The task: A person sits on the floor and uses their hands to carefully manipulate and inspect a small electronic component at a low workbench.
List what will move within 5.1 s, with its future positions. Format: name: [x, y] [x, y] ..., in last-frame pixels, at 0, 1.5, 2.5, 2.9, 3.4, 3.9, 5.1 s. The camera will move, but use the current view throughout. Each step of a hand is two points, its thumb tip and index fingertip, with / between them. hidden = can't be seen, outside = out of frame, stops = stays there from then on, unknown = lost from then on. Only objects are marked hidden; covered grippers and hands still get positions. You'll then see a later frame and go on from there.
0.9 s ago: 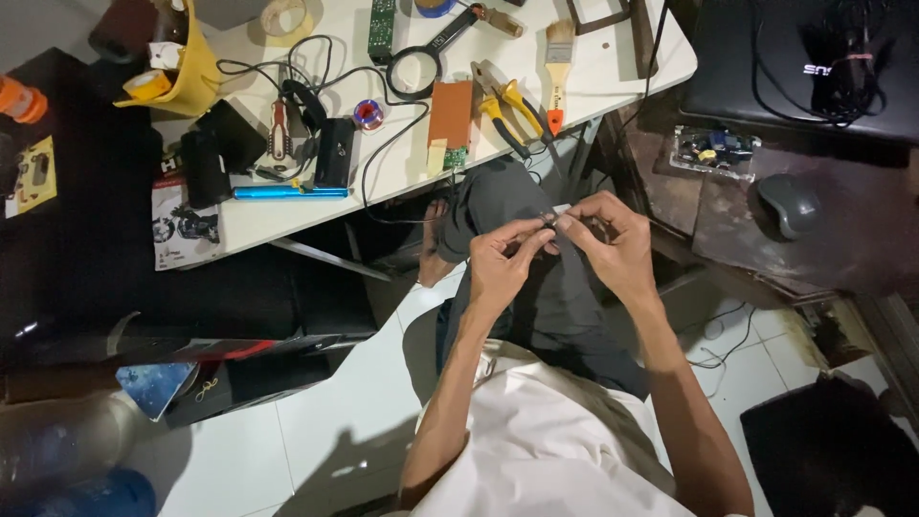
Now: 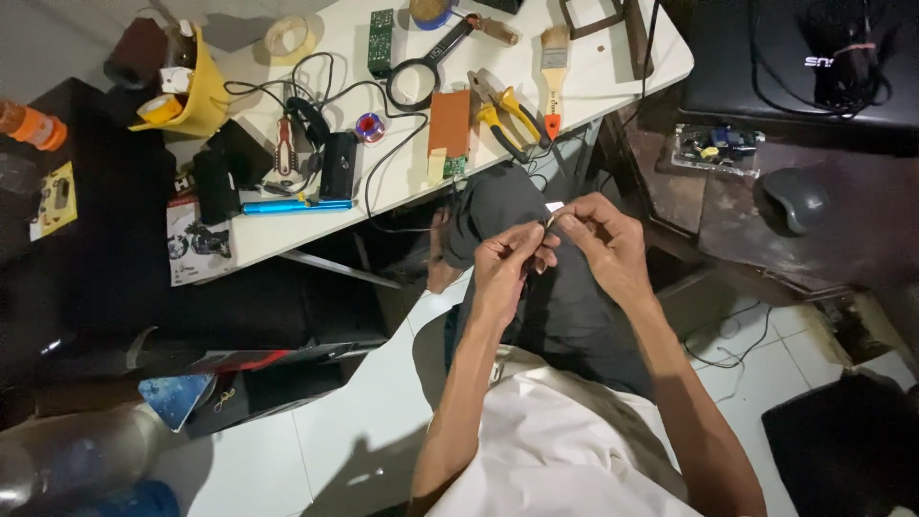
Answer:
black magnifying glass: [421, 75] [421, 75] [421, 75] [421, 75] [417, 88] [393, 49] [610, 208]
black cable with small metal plug: [547, 228] [546, 213] [536, 197] [545, 193] [555, 206] [552, 202] [600, 191]
small metal cutter blade: [556, 208] [572, 201] [563, 89] [575, 91] [591, 95] stops
left hand: [538, 232]/[546, 228] [540, 224]/[544, 210] [541, 204]/[532, 194] [551, 202]/[550, 190] [555, 209]/[561, 196] [554, 212]/[557, 200] [608, 198]/[608, 194]
right hand: [566, 222]/[559, 222] [586, 216]/[576, 204] [545, 97]/[552, 83] [470, 89]/[460, 66] [436, 73]/[422, 61] [414, 62]/[422, 45] [648, 235]/[658, 208]

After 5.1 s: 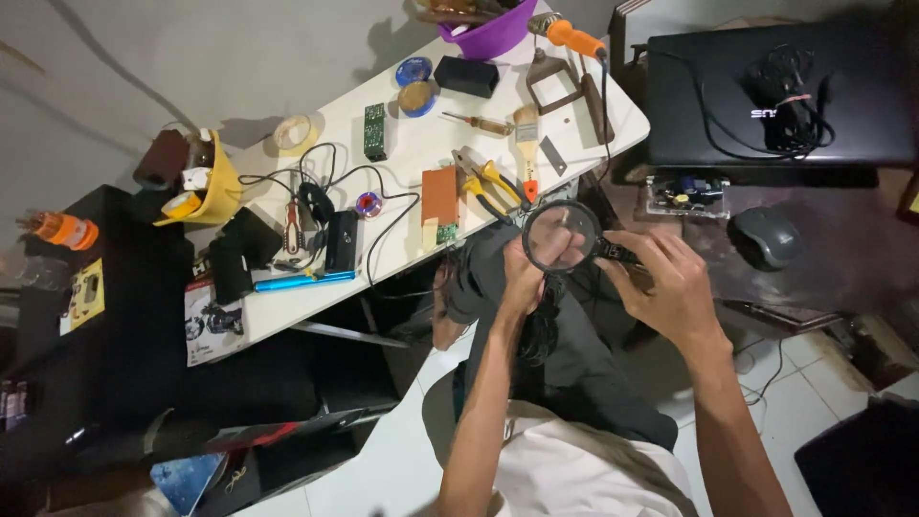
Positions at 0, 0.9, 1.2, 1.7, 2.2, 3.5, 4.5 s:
left hand: [566, 230]/[568, 228] [566, 226]/[570, 229] [558, 223]/[571, 231] [548, 221]/[574, 232] [548, 222]/[564, 236] [558, 230]/[552, 248] [567, 231]/[558, 240]

